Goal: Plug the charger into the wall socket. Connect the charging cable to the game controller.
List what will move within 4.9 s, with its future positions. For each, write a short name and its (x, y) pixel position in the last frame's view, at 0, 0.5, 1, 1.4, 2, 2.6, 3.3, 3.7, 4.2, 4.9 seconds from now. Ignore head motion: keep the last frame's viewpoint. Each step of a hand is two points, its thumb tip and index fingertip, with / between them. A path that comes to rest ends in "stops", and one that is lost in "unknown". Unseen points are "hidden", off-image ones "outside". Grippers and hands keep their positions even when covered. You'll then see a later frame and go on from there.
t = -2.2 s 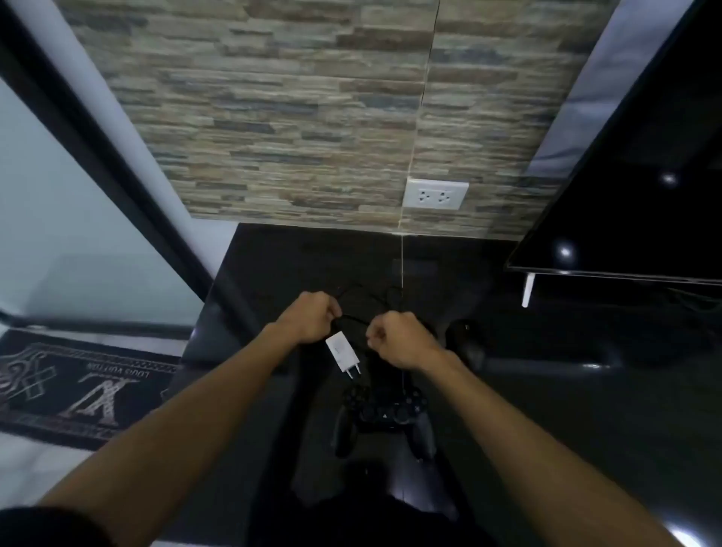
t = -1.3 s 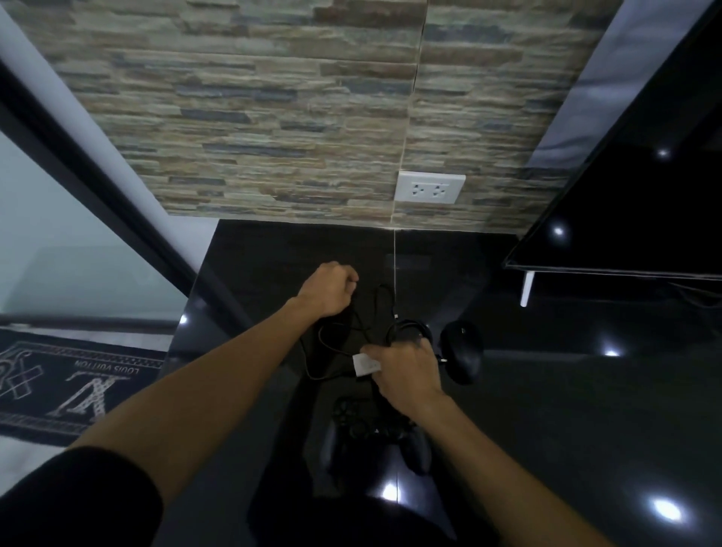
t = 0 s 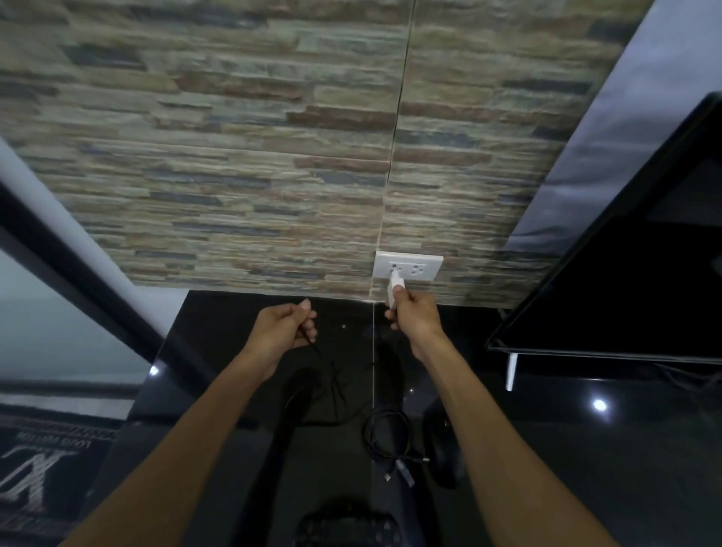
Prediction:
black charging cable: (332, 381) (324, 387) (345, 374) (342, 409) (361, 425) (383, 457) (364, 483) (360, 507) (395, 385) (449, 500)
black game controller: (347, 530) (347, 530) (347, 530) (347, 530) (358, 524) (337, 429) (332, 442) (334, 459) (322, 416) (352, 465)
left hand: (308, 304)/(317, 317) (313, 314)/(321, 314) (331, 364)/(339, 361) (307, 471)/(306, 467) outside/(322, 520) (254, 488)/(268, 464) (251, 503)/(271, 489) (247, 528)/(266, 511) (247, 496)/(241, 475) (263, 546)/(261, 526)
right hand: (398, 288)/(389, 295) (394, 276)/(395, 280) (350, 331)/(346, 347) (358, 372)/(353, 390) (379, 391)/(363, 381) (381, 468)/(373, 452) (367, 489)/(363, 485) (358, 519)/(361, 519) outside outside/(376, 495)

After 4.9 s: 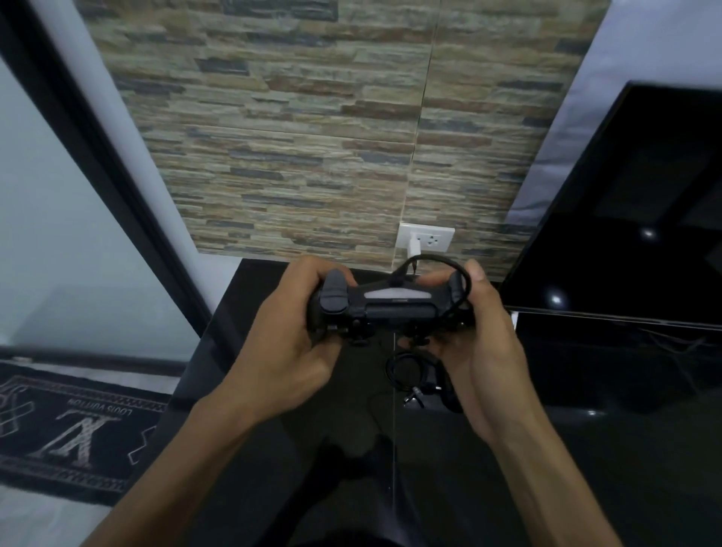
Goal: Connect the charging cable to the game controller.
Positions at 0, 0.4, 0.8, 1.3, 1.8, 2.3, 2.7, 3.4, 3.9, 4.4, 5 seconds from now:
black charging cable: (451, 265) (430, 259) (430, 248) (429, 252) (452, 252) (436, 280) (435, 297) (453, 257) (437, 314) (431, 320) (418, 312)
black game controller: (391, 307) (382, 306) (385, 312) (386, 319) (402, 301) (384, 318) (372, 315) (397, 300) (399, 321) (390, 321) (368, 312)
left hand: (342, 329)/(350, 290) (383, 268)/(388, 263) (386, 264)/(393, 258) (387, 273)/(388, 276) (334, 247)/(371, 282) (395, 355)/(367, 304) (390, 336)/(365, 300) (400, 335)/(378, 274) (331, 275)/(363, 298) (331, 271)/(365, 298) (306, 258)/(330, 291)
right hand: (470, 257)/(412, 275) (443, 256)/(404, 290) (434, 276)/(404, 281) (425, 276)/(393, 295) (460, 263)/(436, 260) (437, 268)/(406, 295) (396, 290)/(390, 272) (471, 261)/(430, 260) (474, 278)/(421, 301) (457, 272)/(423, 309) (375, 290)/(368, 274)

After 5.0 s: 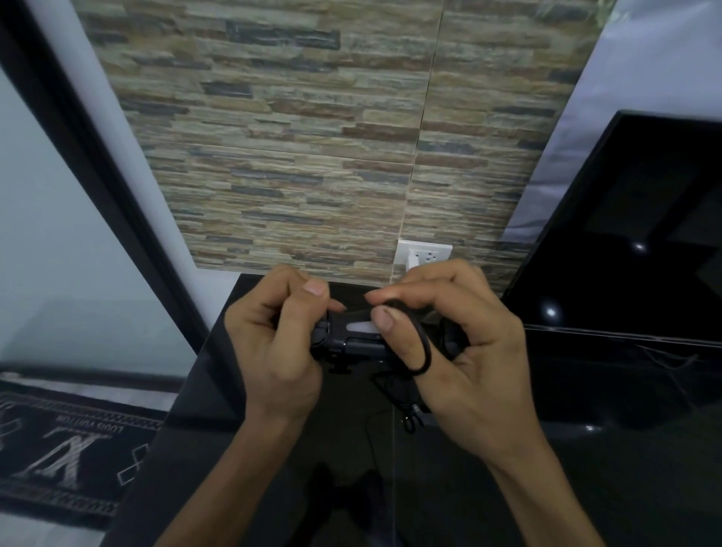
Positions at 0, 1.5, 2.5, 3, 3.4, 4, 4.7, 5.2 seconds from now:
black charging cable: (422, 338) (407, 338) (383, 335) (385, 341) (382, 340) (385, 335) (381, 331) (396, 319)
black game controller: (372, 337) (385, 331) (369, 304) (367, 307) (364, 306) (365, 301) (361, 298) (377, 291)
left hand: (311, 283)/(335, 316) (325, 281)/(331, 313) (364, 324)/(362, 297) (362, 326)/(360, 298) (360, 324)/(358, 296) (362, 321)/(360, 291) (360, 316)/(356, 284) (376, 314)/(372, 270)
right hand: (380, 316)/(373, 300) (438, 279)/(399, 299) (405, 271)/(415, 284) (405, 270)/(417, 282) (411, 277)/(421, 287) (411, 274)/(421, 282) (416, 264)/(419, 279) (431, 272)/(395, 283)

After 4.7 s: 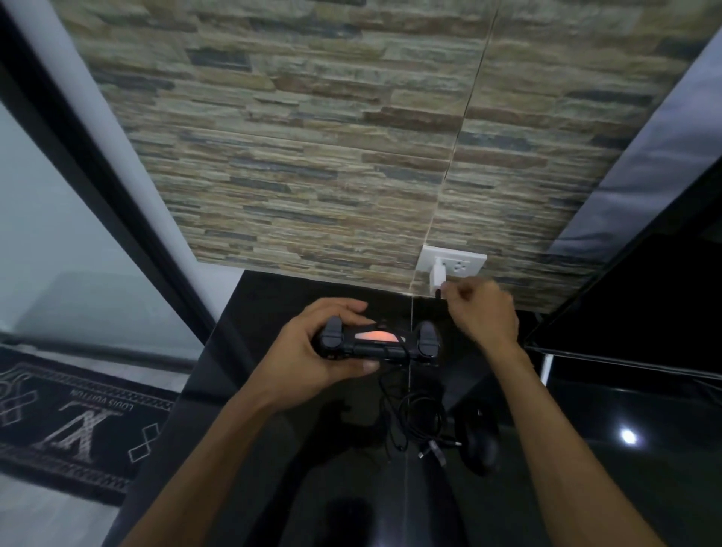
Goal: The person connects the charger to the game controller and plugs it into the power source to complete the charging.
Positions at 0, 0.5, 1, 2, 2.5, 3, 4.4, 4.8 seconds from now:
black charging cable: (400, 372) (436, 425) (472, 499) outside (479, 431) (473, 426) (470, 428) (420, 398)
black game controller: (378, 343) (403, 365) (419, 432) (428, 460) (417, 422) (416, 418) (415, 411) (379, 338)
left hand: (376, 366)/(373, 324) (399, 396)/(397, 331) (348, 361)/(393, 392) (370, 375)/(384, 417) (358, 383)/(385, 376) (363, 386)/(377, 391) (376, 416)/(383, 391) (348, 383)/(347, 338)
right hand: (445, 283)/(447, 300) (482, 350)/(427, 353) (512, 415)/(442, 418) (584, 487)/(465, 443) (521, 390)/(442, 376) (518, 377)/(436, 372) (499, 399)/(469, 378) (423, 454)/(429, 431)

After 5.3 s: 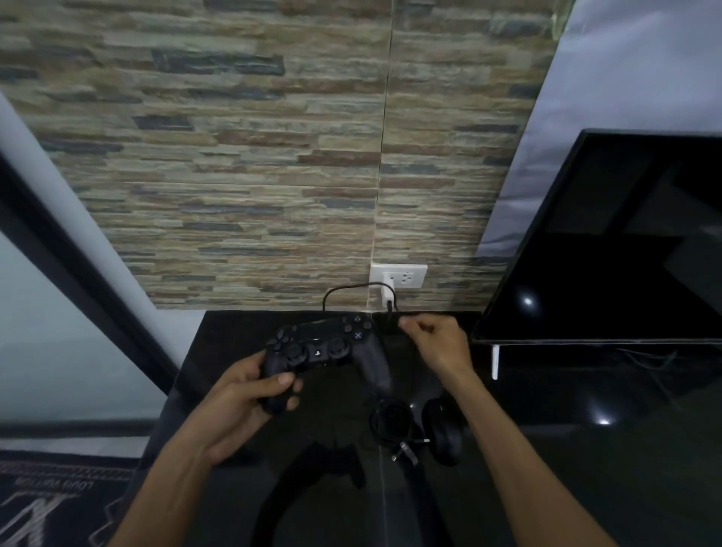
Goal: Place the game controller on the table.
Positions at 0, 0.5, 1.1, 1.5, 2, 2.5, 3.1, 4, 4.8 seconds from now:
black charging cable: (381, 286) (388, 328) (394, 328) (392, 315) (377, 312) stops
black game controller: (324, 346) (357, 369) (358, 345) (366, 332) stops
black computer mouse: (444, 429) (444, 429) (444, 429) (444, 429) (444, 429) (434, 420) (534, 395) (563, 367) (566, 375)
left hand: (297, 389)/(306, 364) (340, 389)/(346, 373) (341, 363)/(345, 353) (350, 342)/(345, 332) (330, 397)/(323, 378) (340, 473)/(333, 432) (428, 436)/(418, 395) (480, 413)/(466, 382) (319, 465)/(299, 429)
right hand: (399, 320)/(397, 327) (402, 369)/(406, 370) (400, 336)/(405, 342) (409, 325)/(402, 324) (426, 383)/(431, 373) (428, 435)/(436, 402) (529, 406)/(530, 379) (551, 371)/(557, 351) (373, 447)/(382, 429)

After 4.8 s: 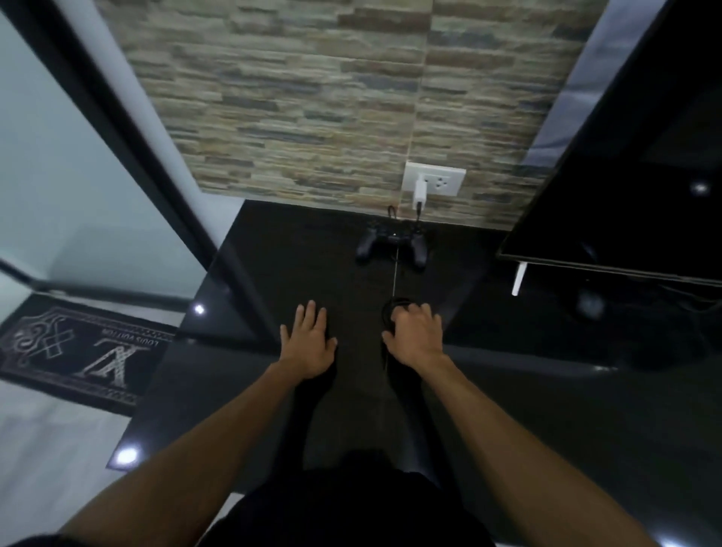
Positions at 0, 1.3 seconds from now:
coiled black cable: (396, 312) (535, 289)
left hand: (333, 338)/(320, 309) (461, 323)/(459, 291)
right hand: (383, 331)/(394, 319) (539, 306)/(538, 292)

